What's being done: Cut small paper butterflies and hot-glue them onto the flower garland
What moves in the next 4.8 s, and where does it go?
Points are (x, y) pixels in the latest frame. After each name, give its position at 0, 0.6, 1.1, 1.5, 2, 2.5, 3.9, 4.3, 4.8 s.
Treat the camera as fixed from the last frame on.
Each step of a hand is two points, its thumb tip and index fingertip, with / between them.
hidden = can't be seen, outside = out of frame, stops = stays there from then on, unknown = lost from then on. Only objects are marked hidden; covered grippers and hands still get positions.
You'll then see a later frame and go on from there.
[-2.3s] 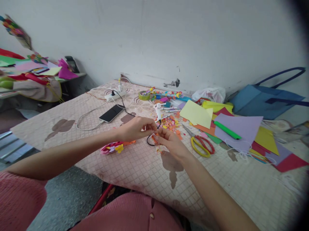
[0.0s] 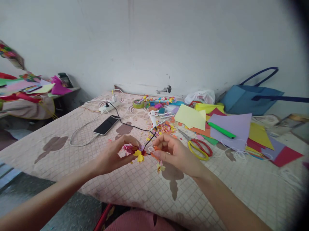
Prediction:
colorful paper flower garland: (135, 153) (137, 154) (136, 156) (134, 158) (120, 150) (120, 139) (121, 115) stops
white hot glue gun: (154, 118) (154, 118) (154, 118) (154, 118) (154, 118) (151, 118) (142, 110) stops
orange paper butterfly pendant with string and tassel: (156, 149) (157, 153) (155, 158) (152, 158) (150, 154) (144, 150) stops
left hand: (136, 155)/(138, 148) (136, 156)/(142, 145) (137, 159)/(142, 148) (134, 160)/(140, 144) (123, 150)/(127, 134) (123, 140)/(125, 124) (121, 117)/(121, 110) stops
right hand: (153, 154)/(154, 148) (154, 158)/(155, 153) (153, 165)/(150, 151) (149, 163)/(148, 150) (148, 157)/(147, 150) (155, 125)/(158, 124) (141, 120)/(139, 121) (142, 119)/(141, 124) unknown

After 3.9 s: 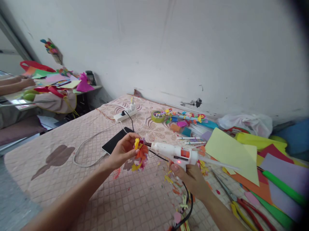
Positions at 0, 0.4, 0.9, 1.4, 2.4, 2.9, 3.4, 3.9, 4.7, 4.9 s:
colorful paper flower garland: (140, 154) (140, 154) (139, 155) (139, 155) (138, 171) (141, 184) (143, 189) (143, 189) (147, 196) (148, 196)
white hot glue gun: (176, 155) (176, 155) (176, 154) (176, 154) (177, 145) stops
orange paper butterfly pendant with string and tassel: (170, 229) (170, 229) (170, 229) (170, 229) (170, 229) (166, 217) (165, 216) (170, 219) (168, 214) (169, 211)
left hand: (140, 151)/(140, 140) (140, 153)/(140, 140) (139, 151)/(140, 140) (139, 152)/(140, 140) (140, 171)/(143, 155) (144, 185)/(148, 169) (147, 193)/(153, 180) (147, 192)/(154, 179) (151, 200)/(157, 188) (152, 200)/(158, 190)

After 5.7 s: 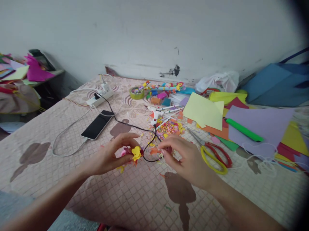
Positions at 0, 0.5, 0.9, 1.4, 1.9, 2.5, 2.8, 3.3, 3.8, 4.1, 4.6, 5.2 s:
colorful paper flower garland: (131, 155) (134, 155) (133, 153) (132, 154) (133, 153) (133, 161) (134, 167) (133, 175) stops
orange paper butterfly pendant with string and tassel: (154, 151) (153, 151) (153, 149) (151, 150) (151, 153) (152, 156) (154, 159) (155, 163) stops
left hand: (132, 157)/(139, 136) (135, 157)/(143, 139) (133, 155)/(141, 141) (133, 154)/(142, 144) (134, 154)/(141, 139) (137, 158)/(147, 141) (141, 164)/(151, 149) (142, 179)/(151, 169) (141, 176)/(149, 166) (142, 176)/(149, 165) (140, 181)/(148, 165) (137, 182)/(149, 161)
right hand: (164, 151)/(159, 152) (164, 149)/(159, 151) (165, 149)/(159, 150) (162, 149)/(158, 150) (162, 150)/(155, 151) (163, 153)/(157, 154) (164, 157)/(158, 158) (165, 159)/(159, 160) (164, 161)/(156, 160) (164, 163)/(150, 166) stops

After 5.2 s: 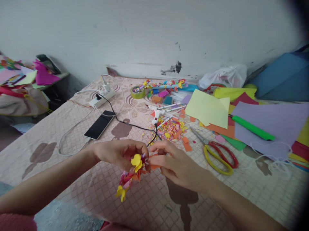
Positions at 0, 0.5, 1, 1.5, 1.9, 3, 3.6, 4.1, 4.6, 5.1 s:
colorful paper flower garland: (131, 174) (131, 174) (131, 173) (132, 173) (133, 173) (135, 172) (132, 175) (131, 176) (127, 178) (126, 179)
orange paper butterfly pendant with string and tassel: (153, 164) (152, 165) (151, 166) (152, 166) (152, 165) (152, 166) (149, 167) (149, 170) (147, 172) (148, 176)
left hand: (134, 182)/(146, 162) (133, 182)/(147, 161) (134, 181)/(146, 160) (134, 181)/(145, 160) (135, 180)/(146, 161) (141, 174)/(148, 162) (137, 181)/(147, 161) (136, 182)/(149, 164) (129, 183)/(144, 167) (129, 184)/(144, 172)
right hand: (161, 163)/(148, 166) (161, 163)/(148, 165) (160, 166)/(146, 164) (161, 166)/(146, 164) (161, 166)/(147, 164) (160, 169)/(148, 163) (158, 176)/(148, 164) (158, 176)/(148, 166) (154, 176)/(147, 170) (150, 169)/(147, 172)

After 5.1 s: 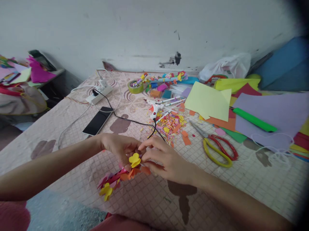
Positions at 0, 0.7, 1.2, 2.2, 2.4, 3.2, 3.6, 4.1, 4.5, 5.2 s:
colorful paper flower garland: (123, 174) (122, 175) (123, 175) (124, 176) (124, 176) (125, 169) (127, 166) (128, 162) (140, 158) (137, 165)
orange paper butterfly pendant with string and tassel: (145, 170) (142, 172) (142, 172) (144, 171) (144, 171) (143, 166) (143, 163) (143, 161) (143, 163) (140, 167)
left hand: (126, 178)/(141, 167) (125, 179)/(140, 170) (125, 179)/(140, 167) (127, 180)/(140, 171) (127, 180)/(140, 172) (132, 169)/(146, 157) (138, 163)/(145, 154) (143, 148)/(148, 143) (143, 155)/(145, 154) (142, 159)/(140, 159)
right hand: (147, 163)/(144, 166) (144, 163)/(142, 166) (144, 164)/(141, 165) (144, 162)/(143, 164) (144, 162)/(143, 162) (146, 159)/(144, 160) (148, 155)/(146, 156) (150, 155)/(148, 155) (148, 153)/(144, 155) (147, 155)/(142, 159)

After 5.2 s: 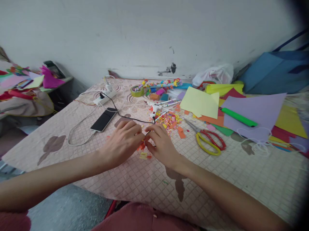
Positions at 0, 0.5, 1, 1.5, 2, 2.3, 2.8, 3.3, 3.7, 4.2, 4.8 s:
colorful paper flower garland: (140, 147) (129, 148) (130, 149) (129, 148) (129, 149) (129, 149) (129, 150) (129, 152) (129, 152) (130, 152) (129, 149)
left hand: (144, 142)/(142, 143) (143, 137)/(145, 130) (146, 140)/(150, 132) (147, 141)/(150, 134) (147, 140)/(149, 135) (147, 139)/(149, 135) (146, 140)/(148, 136) (145, 137)/(148, 136) (146, 136)/(148, 135) (136, 143)/(143, 136) (137, 142)/(141, 137)
right hand: (148, 141)/(144, 142) (148, 140)/(145, 139) (149, 140)/(145, 139) (148, 141)/(145, 140) (149, 142)/(144, 140) (148, 143)/(144, 140) (151, 141)/(148, 139) (153, 135)/(150, 135) (145, 140)/(144, 141) (145, 138)/(144, 140) (149, 132)/(144, 131)

